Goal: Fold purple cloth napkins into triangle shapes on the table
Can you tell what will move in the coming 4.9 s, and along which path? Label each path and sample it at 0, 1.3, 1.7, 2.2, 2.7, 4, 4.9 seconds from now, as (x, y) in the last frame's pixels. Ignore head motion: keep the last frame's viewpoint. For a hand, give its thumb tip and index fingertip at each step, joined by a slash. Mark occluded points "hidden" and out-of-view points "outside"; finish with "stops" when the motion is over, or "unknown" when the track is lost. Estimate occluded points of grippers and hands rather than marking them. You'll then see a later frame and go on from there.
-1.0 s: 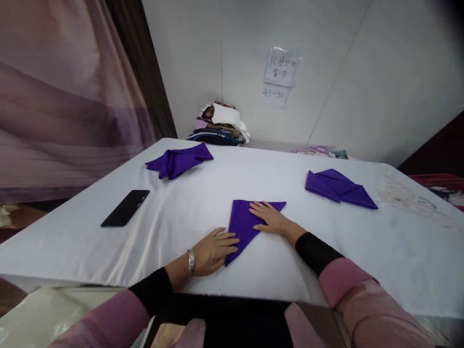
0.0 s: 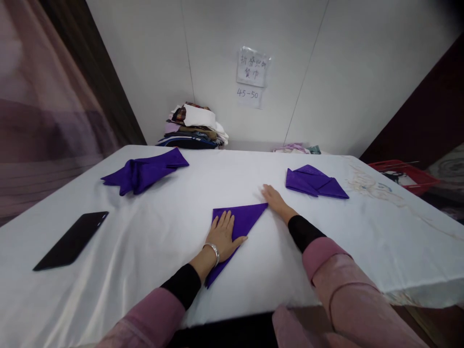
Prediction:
purple cloth napkin: (233, 226) (231, 228) (231, 228) (230, 230) (230, 231) (226, 220) (227, 218)
right hand: (261, 192)/(262, 185) (260, 204)/(258, 202) (244, 224)/(242, 209) (238, 232)/(237, 215) (238, 233)/(236, 216) unknown

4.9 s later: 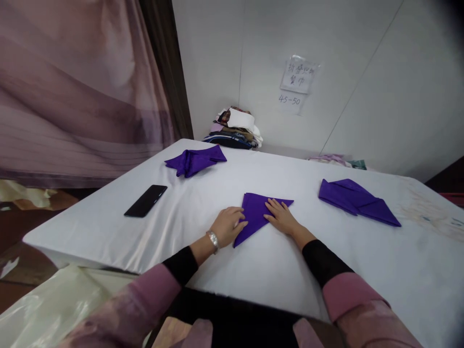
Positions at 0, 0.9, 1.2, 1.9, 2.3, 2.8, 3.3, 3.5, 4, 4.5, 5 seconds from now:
purple cloth napkin: (256, 212) (258, 225) (256, 224) (264, 216) stops
left hand: (246, 223)/(246, 221) (244, 219)/(254, 218) (242, 219)/(253, 218) (251, 217)/(252, 210) (250, 213)/(251, 210) (249, 211)/(249, 208) (244, 210)/(244, 206) (243, 210)/(244, 206) stops
right hand: (264, 216)/(264, 203) (268, 228)/(261, 214) (266, 250)/(253, 240) (276, 210)/(275, 207) (275, 203)/(278, 201) (276, 202)/(278, 204) (277, 198)/(280, 195) (276, 199)/(278, 196) (276, 199)/(276, 196) (277, 200)/(276, 200) (279, 200)/(277, 200)

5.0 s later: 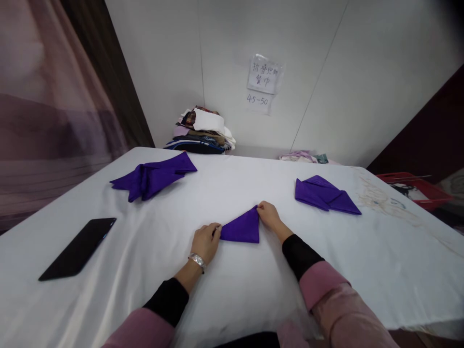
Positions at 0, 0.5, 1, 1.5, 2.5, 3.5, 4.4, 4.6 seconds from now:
left hand: (220, 227)/(222, 227) (217, 231)/(219, 228) (208, 237)/(212, 233) (203, 241)/(212, 232) (256, 236)/(253, 220) (250, 238)/(241, 219) (221, 250)/(208, 233) (220, 247)/(206, 231)
right hand: (259, 209)/(257, 210) (260, 209)/(259, 206) (260, 210)/(257, 209) (259, 209)/(256, 208) (263, 202)/(258, 202) (239, 212)/(240, 203) stops

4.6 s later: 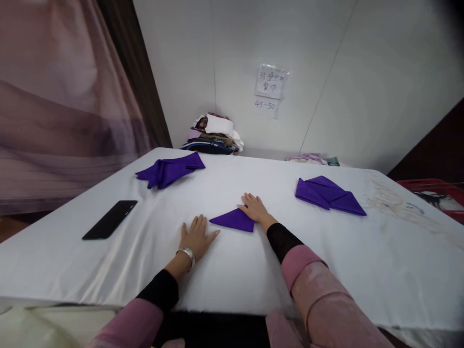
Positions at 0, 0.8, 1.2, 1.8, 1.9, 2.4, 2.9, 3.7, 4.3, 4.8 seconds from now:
purple cloth napkin: (239, 220) (236, 222) (236, 222) (238, 221) (237, 220) (239, 219) (238, 220) (242, 211) (237, 216) (236, 217)
left hand: (217, 231)/(207, 218) (235, 231)/(226, 216) (223, 230)/(216, 217) (247, 226)/(237, 210) (246, 226)/(236, 210) (245, 226)/(237, 211) (247, 240)/(248, 218) (230, 214)/(238, 212) (228, 213)/(228, 205) (240, 222)/(242, 210)
right hand: (238, 205)/(241, 198) (240, 207)/(245, 200) (239, 207)/(245, 200) (240, 206)/(245, 199) (239, 206)/(245, 199) (250, 202)/(253, 195) (250, 203)/(254, 195) (255, 203)/(250, 200) (253, 218)/(256, 216) (247, 219)/(247, 211)

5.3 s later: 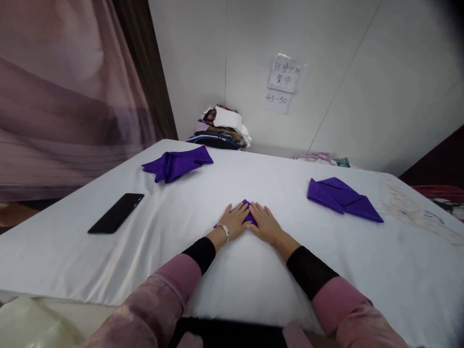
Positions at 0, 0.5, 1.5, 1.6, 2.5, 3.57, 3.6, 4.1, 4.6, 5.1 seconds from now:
left hand: (249, 223)/(252, 209) (237, 222)/(237, 209) (255, 218)/(250, 204) (254, 217)/(250, 203) (212, 221)/(212, 209) (209, 230)/(215, 230) (208, 230)/(214, 230) (260, 222)/(255, 205) stops

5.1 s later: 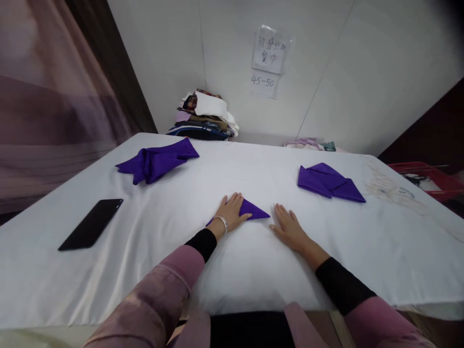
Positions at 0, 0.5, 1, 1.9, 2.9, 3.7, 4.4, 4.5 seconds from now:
left hand: (251, 214)/(245, 197) (242, 217)/(246, 201) (245, 212)/(241, 195) (206, 214)/(208, 201) (231, 213)/(227, 197) (250, 217)/(244, 199) (213, 226)/(215, 220) (212, 224)/(214, 223)
right hand: (270, 226)/(273, 206) (225, 222)/(227, 197) (243, 224)/(245, 199) (246, 224)/(246, 202) (246, 224)/(246, 204) stops

